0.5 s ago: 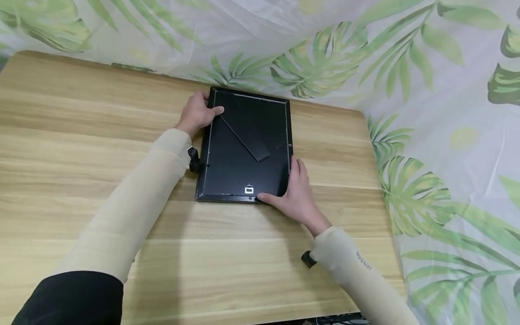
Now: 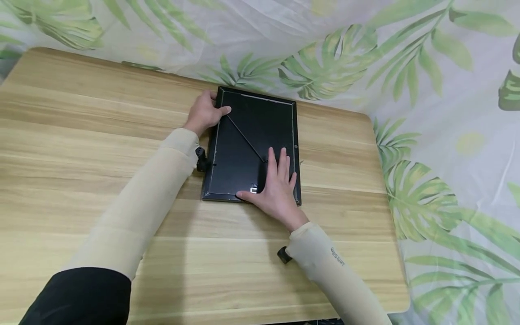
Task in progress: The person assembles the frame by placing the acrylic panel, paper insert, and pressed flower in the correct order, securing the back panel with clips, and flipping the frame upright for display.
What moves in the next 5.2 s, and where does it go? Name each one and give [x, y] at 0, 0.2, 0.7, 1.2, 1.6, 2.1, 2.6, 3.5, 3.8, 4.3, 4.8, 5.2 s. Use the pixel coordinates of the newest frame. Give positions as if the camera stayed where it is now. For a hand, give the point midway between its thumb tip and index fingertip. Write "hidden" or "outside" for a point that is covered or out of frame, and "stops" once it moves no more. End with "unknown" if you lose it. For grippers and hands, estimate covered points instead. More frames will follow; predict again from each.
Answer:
black picture frame with pressed flower: [253, 146] [254, 145] [255, 145] [254, 146] [254, 145] [254, 149] [254, 150] [251, 151] [250, 147] [219, 130] [233, 123] [268, 124]
left hand: [214, 104] [214, 104] [215, 103] [215, 104] [215, 103] [213, 102] [174, 113] [203, 159] [200, 154] [181, 134] [214, 125] [272, 130]

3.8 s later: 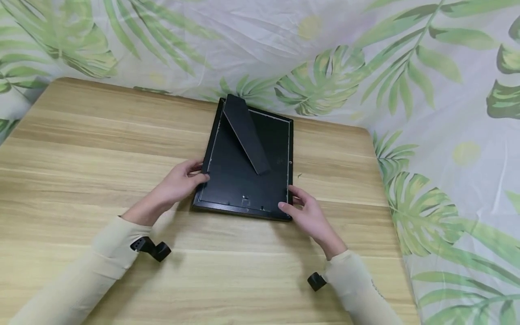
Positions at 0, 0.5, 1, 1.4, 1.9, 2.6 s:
black picture frame with pressed flower: [248, 160] [216, 144] [227, 136] [261, 136] [277, 155] [260, 167]
left hand: [199, 166] [179, 146] [207, 137] [262, 141] [279, 160] [207, 159]
right hand: [274, 194] [242, 191] [239, 146] [266, 130] [303, 159] [296, 180]

